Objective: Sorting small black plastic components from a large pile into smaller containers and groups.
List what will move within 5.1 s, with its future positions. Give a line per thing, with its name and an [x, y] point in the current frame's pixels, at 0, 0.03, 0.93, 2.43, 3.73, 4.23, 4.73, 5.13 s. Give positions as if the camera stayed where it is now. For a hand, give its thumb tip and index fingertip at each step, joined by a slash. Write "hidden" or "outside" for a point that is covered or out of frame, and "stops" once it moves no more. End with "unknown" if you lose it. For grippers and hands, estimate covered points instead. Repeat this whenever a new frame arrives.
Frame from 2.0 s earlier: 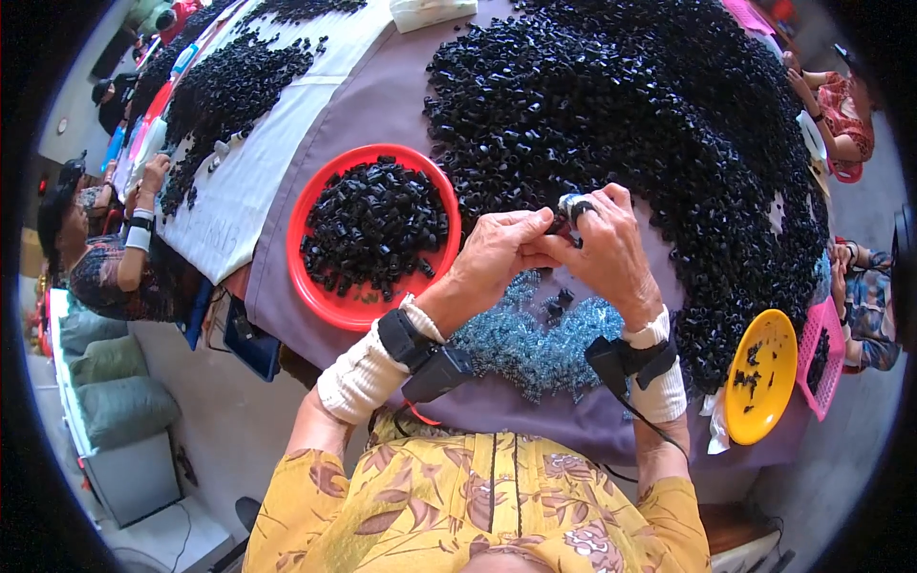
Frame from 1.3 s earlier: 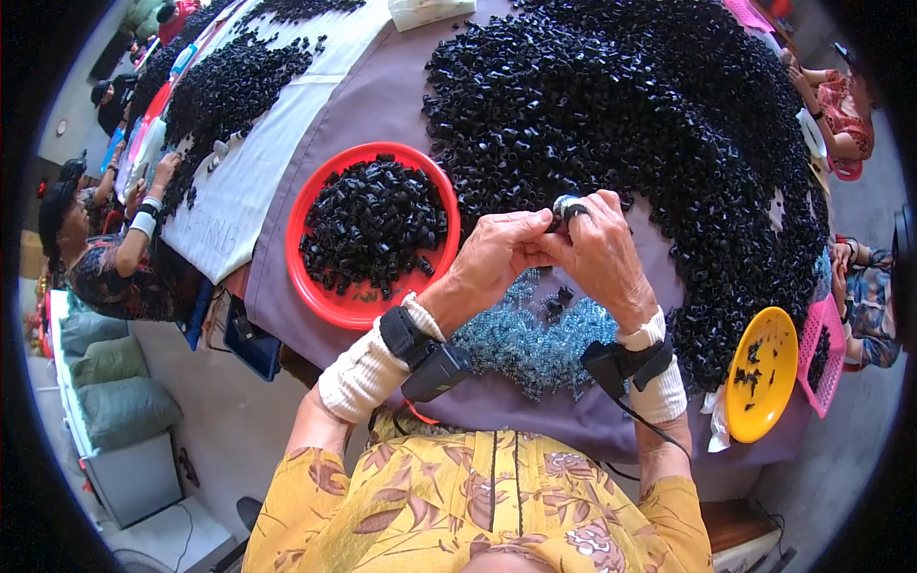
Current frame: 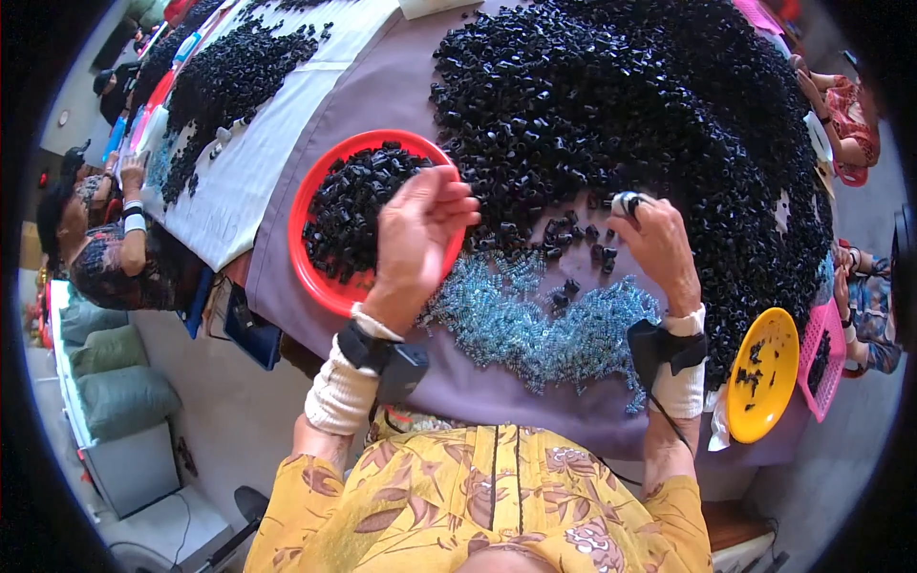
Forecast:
left hand: [424, 171]/[455, 174] [409, 172]/[442, 176] [549, 211]/[558, 197] [549, 227]/[556, 218] [538, 203]/[545, 195] [550, 208]/[556, 199] [562, 221]/[569, 207] [563, 224]/[571, 209]
right hand: [611, 223]/[625, 220] [610, 227]/[624, 225] [563, 221]/[572, 210] [575, 230]/[581, 218] [578, 214]/[589, 216] [574, 221]/[590, 205] [573, 226]/[589, 205] [579, 229]/[595, 209]

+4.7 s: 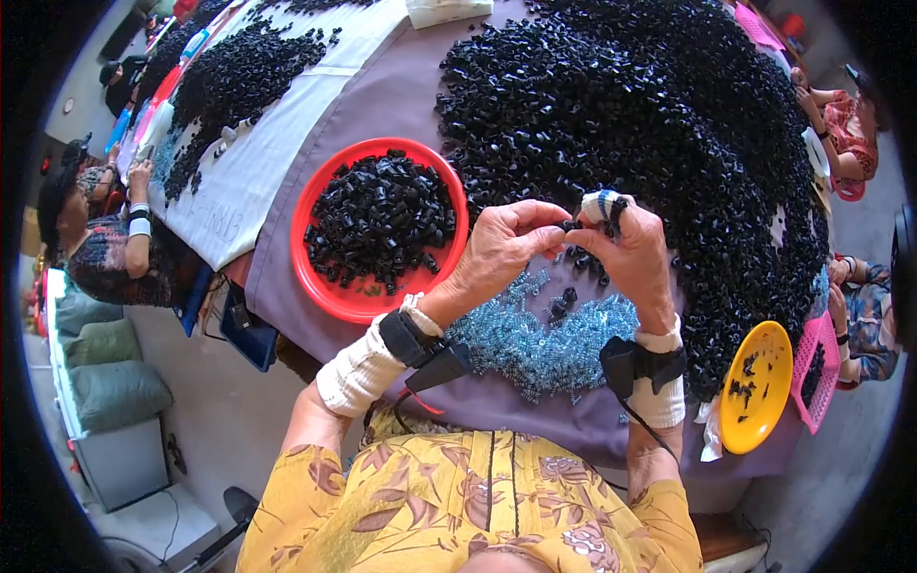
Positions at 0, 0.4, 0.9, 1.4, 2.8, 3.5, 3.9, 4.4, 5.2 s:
right hand: [570, 239]/[586, 218] [576, 241]/[592, 222] [578, 244]/[593, 224] [578, 242]/[590, 229] [581, 244]/[587, 232] [580, 245]/[583, 239] [574, 245]/[576, 237] [579, 241]/[589, 233] [573, 247]/[580, 242]

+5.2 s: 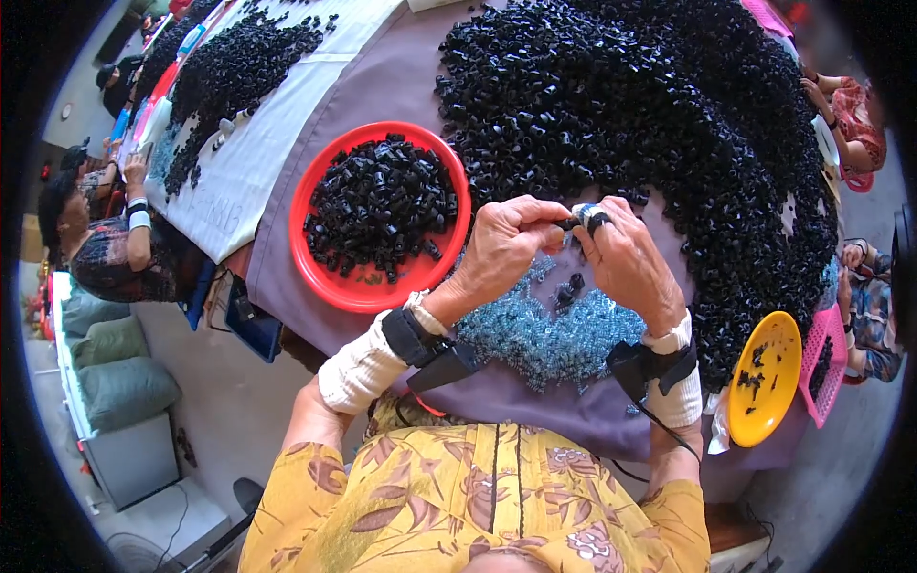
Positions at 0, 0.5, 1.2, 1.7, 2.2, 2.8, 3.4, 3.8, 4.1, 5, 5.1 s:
small black plastic clip: [569, 223] [568, 224] [570, 218] [571, 210] [571, 203] [573, 206] [575, 211] [575, 214] [572, 218] stops
left hand: [559, 232]/[569, 219] [558, 232]/[568, 217] [562, 227]/[567, 213] [558, 209]/[568, 202] [566, 210]/[565, 194] [569, 218]/[572, 200] [568, 225]/[577, 205] [569, 226]/[579, 208] [565, 230]/[575, 213] [558, 208]/[571, 223] [558, 211]/[570, 227]
right hand: [580, 232]/[587, 227] [580, 232]/[587, 229] [580, 225]/[590, 216] [582, 224]/[584, 204] [577, 224]/[585, 207] [585, 214]/[590, 199] [588, 220]/[593, 200] [590, 223]/[590, 205] [591, 231]/[588, 218] [561, 228]/[589, 226] [558, 229]/[586, 227]

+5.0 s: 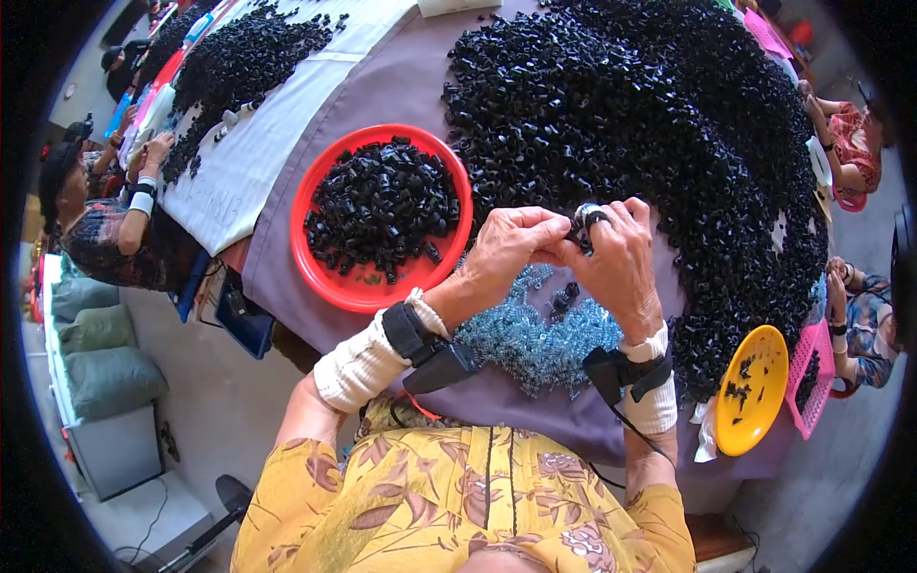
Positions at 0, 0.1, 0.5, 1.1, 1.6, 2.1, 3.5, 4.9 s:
small black plastic clip: hidden hidden hidden hidden [574, 246] [535, 215] [564, 215] [564, 218]
left hand: [559, 217]/[570, 232] [559, 220]/[570, 235] [551, 218]/[562, 244] [419, 190]/[453, 206] [555, 245]/[560, 235] [521, 211]/[527, 207] [571, 225]/[571, 211] [573, 228]/[575, 220]
right hand: [561, 236]/[588, 235] [557, 238]/[584, 237] [555, 241]/[580, 242] [600, 255]/[608, 255] [581, 258]/[590, 245] [575, 252]/[576, 247] [581, 232]/[588, 224] [582, 223]/[587, 227]

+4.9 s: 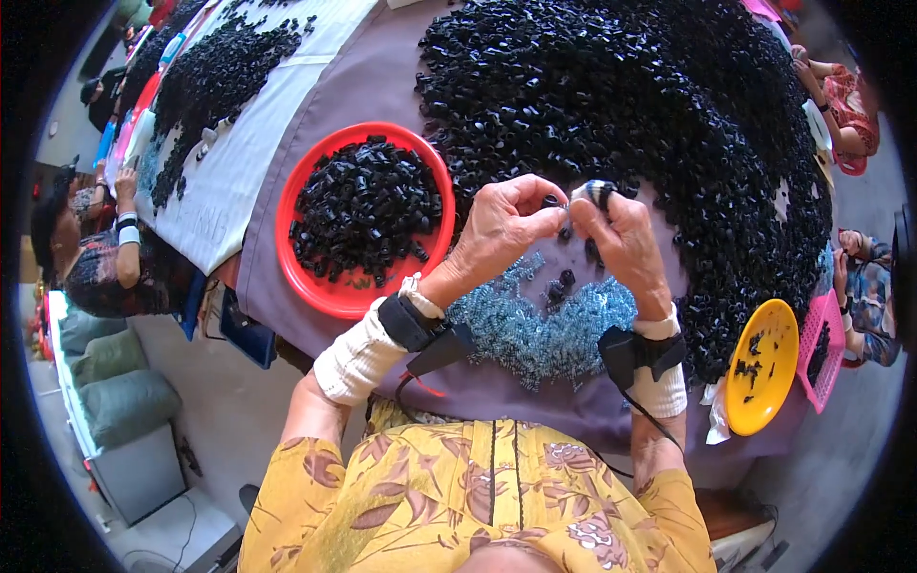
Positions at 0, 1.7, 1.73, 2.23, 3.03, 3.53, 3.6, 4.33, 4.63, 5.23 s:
small black plastic clip: [550, 205] [544, 206] [543, 204] [529, 206] [534, 209] [534, 208] [533, 208] [537, 215] [538, 215] [518, 193]
left hand: [561, 214]/[563, 205] [552, 212]/[554, 208] [552, 210]/[553, 207] [542, 211]/[546, 212] [538, 225]/[541, 207] [531, 223]/[540, 202] [530, 224]/[540, 203] [527, 224]/[540, 206] [532, 224]/[544, 206] [517, 202]/[524, 187]
right hand: [570, 209]/[576, 211] [570, 217]/[576, 214] [571, 219]/[576, 214] [572, 224]/[579, 218] [549, 211]/[556, 199] [549, 217]/[557, 204] [548, 219]/[556, 206] [550, 223]/[565, 216] [549, 219]/[562, 212] [581, 219]/[591, 213]

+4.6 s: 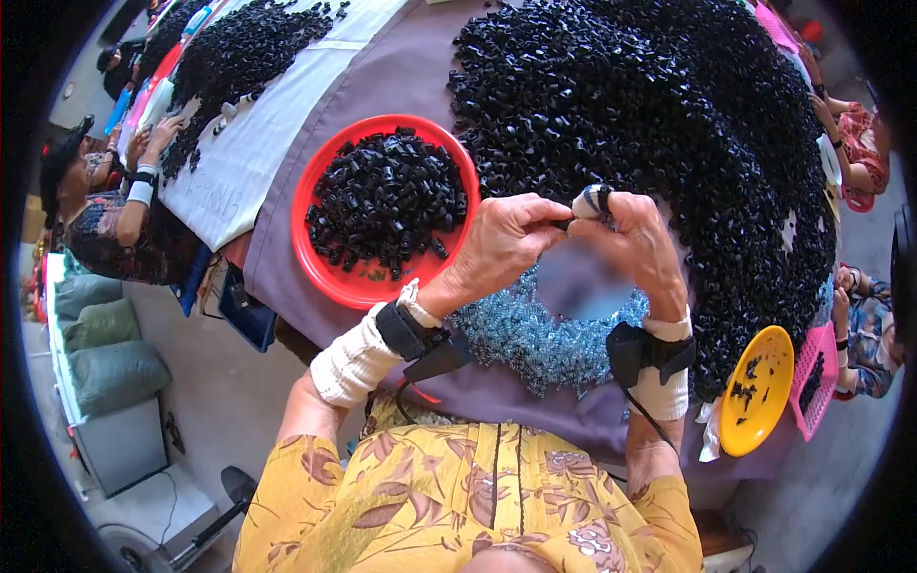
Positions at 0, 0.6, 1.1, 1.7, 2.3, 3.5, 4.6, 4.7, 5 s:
small black plastic clip: [562, 223] [545, 200] [542, 204] [567, 201] [573, 205] [581, 218] [587, 227] stops
left hand: [554, 232]/[568, 216] [544, 209]/[551, 195] [537, 210]/[546, 202] [565, 206]/[577, 198] [579, 211]/[582, 197] [578, 227]/[585, 213] [583, 239]/[590, 222] stops
right hand: [573, 229]/[586, 223] [600, 232]/[610, 227] [579, 223]/[586, 214] [581, 220]/[586, 200] [588, 223]/[602, 210] [595, 222]/[602, 208] [602, 235]/[608, 223] stops

